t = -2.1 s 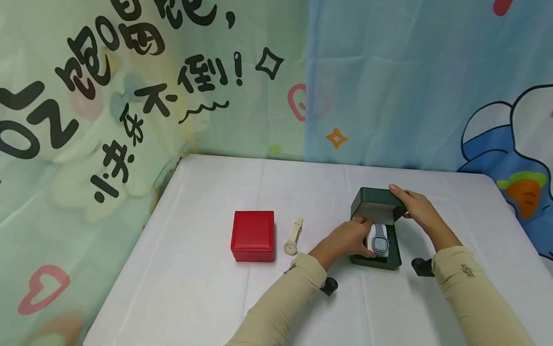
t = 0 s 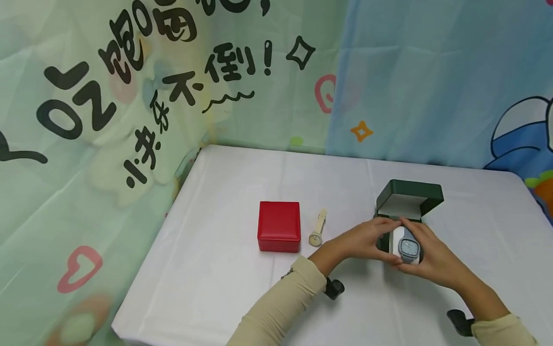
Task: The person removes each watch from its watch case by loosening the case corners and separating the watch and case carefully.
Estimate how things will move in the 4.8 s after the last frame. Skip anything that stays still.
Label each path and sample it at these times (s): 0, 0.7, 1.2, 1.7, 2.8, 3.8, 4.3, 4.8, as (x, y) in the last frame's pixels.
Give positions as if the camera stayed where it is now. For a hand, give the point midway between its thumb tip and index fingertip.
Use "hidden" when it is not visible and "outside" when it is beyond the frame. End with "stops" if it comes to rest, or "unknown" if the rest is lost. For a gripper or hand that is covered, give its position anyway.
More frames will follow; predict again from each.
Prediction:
blue-grey square watch: (409, 247) (415, 248) (416, 248) (418, 251) stops
right hand: (407, 235) (411, 236) (410, 234) (412, 239) (415, 243) stops

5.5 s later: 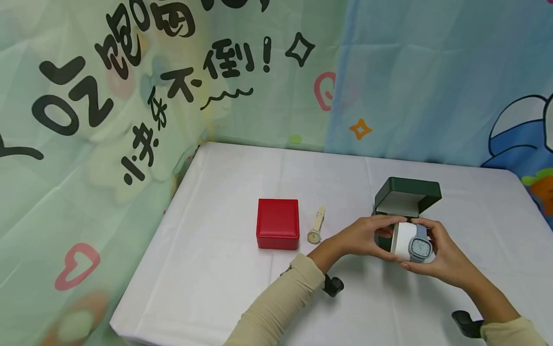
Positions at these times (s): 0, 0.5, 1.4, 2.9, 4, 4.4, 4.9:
blue-grey square watch: (420, 247) (420, 245) (422, 249) (426, 249) (452, 231) (469, 227) (447, 233)
right hand: (417, 237) (416, 235) (416, 239) (422, 239) (444, 230) (462, 227) (454, 228)

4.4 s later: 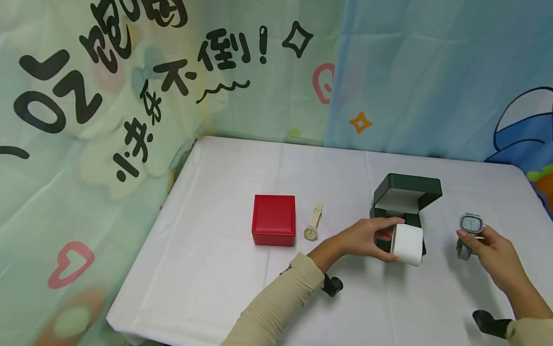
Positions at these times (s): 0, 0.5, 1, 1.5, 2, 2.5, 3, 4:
blue-grey square watch: (470, 227) (447, 231) (444, 234) (443, 236) (446, 244) (445, 230) stops
white watch cushion: (408, 244) (403, 243) (402, 243) (401, 244) (403, 246) (405, 247) (405, 246) (403, 234)
right hand: (463, 224) (455, 225) (452, 226) (450, 224) (457, 220) (471, 216) (420, 237) (413, 227)

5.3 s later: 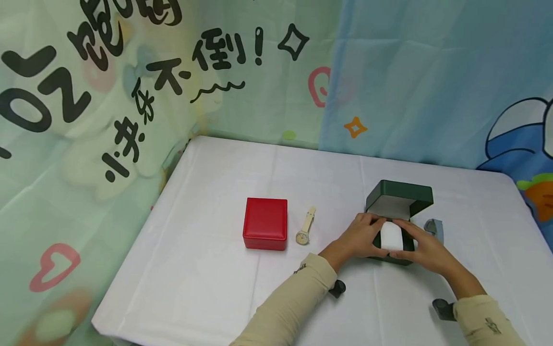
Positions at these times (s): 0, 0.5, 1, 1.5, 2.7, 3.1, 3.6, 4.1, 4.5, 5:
left hand: (397, 231) (397, 230) (396, 230) (397, 230) (381, 222) (384, 229) stops
right hand: (400, 232) (399, 232) (399, 232) (399, 232) (401, 234) (401, 234) (414, 224) (436, 186) (423, 190) (419, 198)

